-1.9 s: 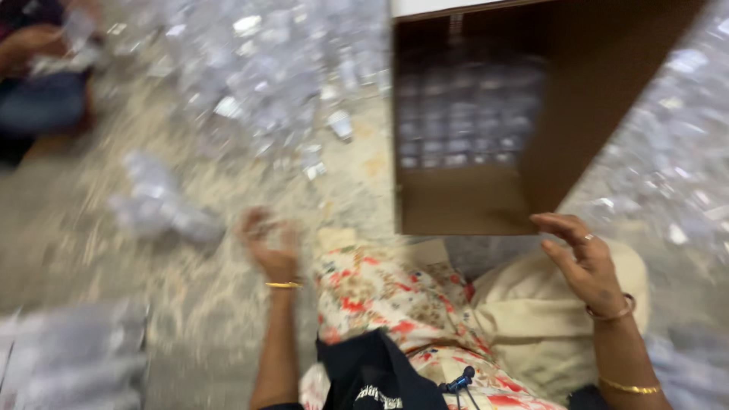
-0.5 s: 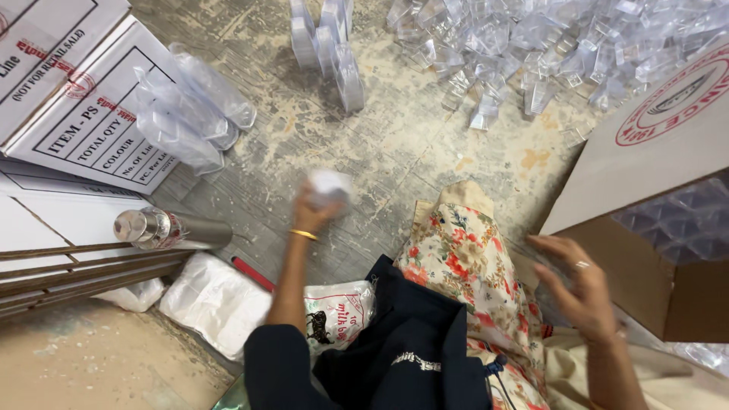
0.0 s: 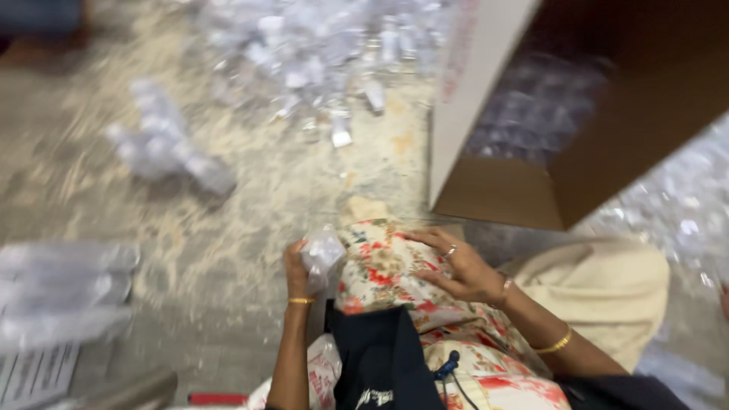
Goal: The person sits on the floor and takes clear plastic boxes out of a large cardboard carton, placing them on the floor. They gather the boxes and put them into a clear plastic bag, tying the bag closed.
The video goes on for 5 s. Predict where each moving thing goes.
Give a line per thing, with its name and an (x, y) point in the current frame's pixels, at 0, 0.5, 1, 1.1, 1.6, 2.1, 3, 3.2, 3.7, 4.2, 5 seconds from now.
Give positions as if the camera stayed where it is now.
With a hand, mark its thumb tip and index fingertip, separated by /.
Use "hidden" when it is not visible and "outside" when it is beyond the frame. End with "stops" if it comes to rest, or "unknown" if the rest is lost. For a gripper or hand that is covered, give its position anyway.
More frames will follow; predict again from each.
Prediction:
bagged stack of clear boxes: (322, 255) (507, 175) (522, 77) hidden hidden hidden hidden hidden hidden hidden hidden
bagged stack of clear boxes: (68, 290) (68, 290) (68, 290) (68, 290) (68, 290) (74, 284) (253, 270) (322, 264) (543, 122) (533, 50) hidden
left hand: (324, 256)/(304, 238) (501, 212)/(482, 181) (407, 195)/(385, 163) (288, 184)/(252, 173) (63, 279)/outside (98, 257)/(29, 281) (277, 267)/(254, 254) (326, 261)/(303, 243) (526, 164)/(500, 135) (345, 208)/(330, 191) (67, 294)/outside
right hand: (419, 276)/(413, 234) (522, 155)/(536, 127) (500, 63)/(495, 61) (504, 94)/(505, 75) (546, 159)/(546, 151) (546, 162)/(547, 156) (535, 178)/(537, 175) (471, 247)/(481, 208) (583, 90)/(572, 65) (524, 20)/(529, 8) (536, 123)/(549, 104)

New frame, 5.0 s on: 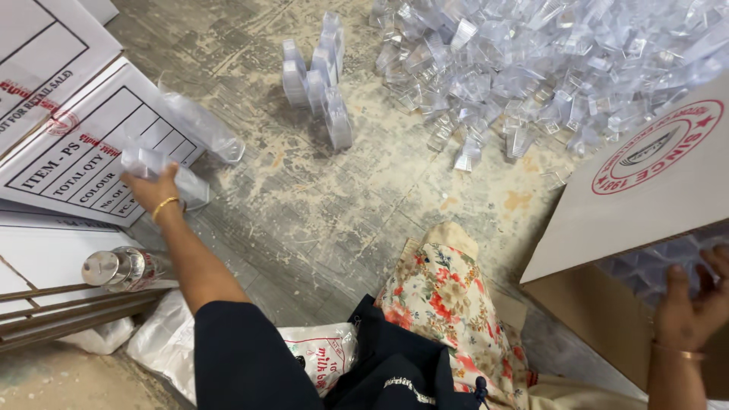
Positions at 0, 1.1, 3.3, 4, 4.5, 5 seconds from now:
bagged stack of clear boxes: (166, 177) (568, 303) hidden hidden hidden hidden
bagged stack of clear boxes: (203, 125) (203, 125) (193, 134) (322, 202) (678, 292) (709, 264)
left hand: (178, 152)/(114, 155) (505, 340)/(517, 276) (222, 117)/(178, 99) (347, 220)/(332, 196) (623, 326)/(622, 286) (539, 319)/(553, 291)
right hand: (672, 267)/(702, 260) (577, 315)/(695, 314) outside outside outside outside

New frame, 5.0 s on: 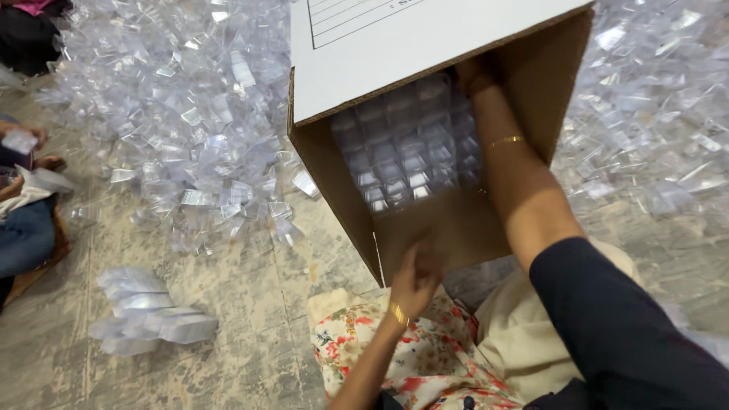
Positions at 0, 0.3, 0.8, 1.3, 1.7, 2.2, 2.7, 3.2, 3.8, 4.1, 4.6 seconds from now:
left hand: (437, 271)/(422, 243) (391, 316)/(384, 302) (397, 310)/(390, 295) (404, 314)/(398, 300) (280, 397)/(271, 393) outside (312, 409)/(312, 396) outside/(316, 406) outside outside outside
right hand: (435, 20)/(457, 0) (426, 19)/(444, 6) (442, 199)/(400, 169) outside (632, 398)/(563, 334) (663, 360)/(605, 302) (680, 317)/(606, 286) (586, 304)/(555, 310) outside outside (323, 406)/(320, 402)

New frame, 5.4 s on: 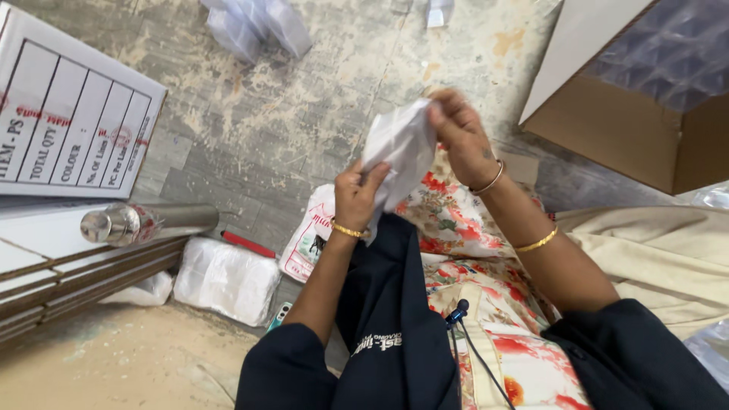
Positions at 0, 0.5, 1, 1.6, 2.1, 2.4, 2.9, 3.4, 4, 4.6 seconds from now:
bunch of clear plastic bags: (399, 154) (319, 152) (407, 176) (437, 195) (425, 173) (418, 176) (429, 163) (456, 170) (432, 171) (423, 174)
stack of clear plastic boxes: (287, 25) (287, 25) (287, 25) (287, 25) (287, 25) (287, 25) (287, 25) (297, 34) (378, 105) (378, 105)
left hand: (386, 168)/(386, 161) (313, 166)/(313, 165) (377, 177)/(377, 161) (437, 149)/(432, 155) (385, 151)/(381, 174) (380, 156)/(387, 161) (313, 42)/(310, 47) (325, 48)/(301, 21) (434, 111)/(427, 112) (364, 127)/(360, 125)
right hand: (436, 110)/(429, 102) (522, 105)/(514, 90) (458, 157)/(454, 109) (447, 161)/(439, 161) outside (604, 258)/(599, 214) (468, 137)/(472, 135) (471, 105)/(480, 104) (448, 109)/(448, 107) (412, 121)/(413, 124)

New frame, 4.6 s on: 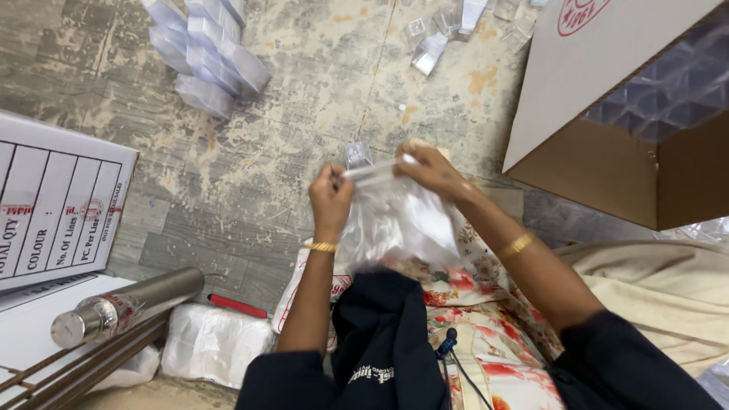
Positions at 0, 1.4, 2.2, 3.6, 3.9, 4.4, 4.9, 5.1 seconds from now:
bunch of clear plastic bags: (410, 219) (431, 228) (450, 230) (413, 248) (434, 184) (415, 194) (409, 183) (438, 203)
stack of clear plastic boxes: (246, 66) (316, 121) (360, 156) stops
left hand: (346, 176)/(342, 174) (329, 131)/(297, 105) (360, 166)/(329, 127) (379, 189)/(373, 188) (336, 165)/(320, 147) (340, 166)/(336, 153) (344, 176)/(320, 154) (376, 172)/(344, 143)
right hand: (394, 168)/(395, 169) (450, 154)/(443, 150) (464, 161)/(467, 158) (439, 169)/(433, 184) (419, 142)/(424, 135) (394, 153)/(398, 159) (397, 137)/(404, 112) (441, 165)/(445, 117)

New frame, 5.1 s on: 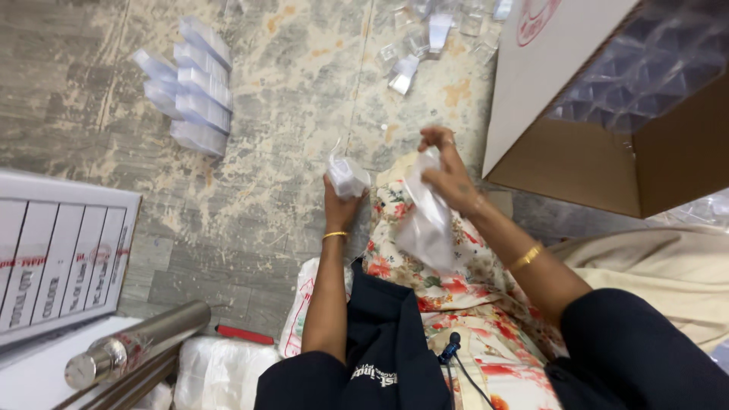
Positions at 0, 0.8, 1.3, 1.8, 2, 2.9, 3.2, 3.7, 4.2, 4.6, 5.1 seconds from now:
bunch of clear plastic bags: (427, 214) (465, 263) (482, 244) (501, 234) (525, 236) (542, 239) (526, 233) (507, 239) (453, 229) (421, 231) (385, 196)
stack of clear plastic boxes: (347, 180) (607, 130) (716, 60) hidden hidden hidden hidden hidden hidden hidden hidden
stack of clear plastic boxes: (346, 174) (656, 83) outside hidden hidden hidden hidden hidden hidden hidden hidden
stack of clear plastic boxes: (198, 138) (198, 138) (198, 138) (198, 138) (198, 138) (198, 138) (198, 138) (197, 136) (319, 166) (337, 169) (337, 169)
left hand: (367, 190)/(334, 166) (546, 208)/(551, 183) (650, 137)/(656, 88) (369, 244)/(361, 234) (282, 262)/(282, 258) (371, 184)/(371, 178) (196, 243)/(174, 239) (206, 121)/(154, 111) (323, 167)/(306, 141) (402, 186)/(397, 181) (325, 165)/(317, 158)
right hand: (425, 177)/(424, 132) (471, 211)/(466, 201) (490, 203)/(485, 198) (506, 197)/(504, 191) (525, 195)/(524, 189) (535, 196)/(540, 187) (522, 197)/(527, 188) (512, 195)/(510, 182) (450, 187)/(447, 178) (416, 173)/(406, 178) (361, 155)/(362, 147)

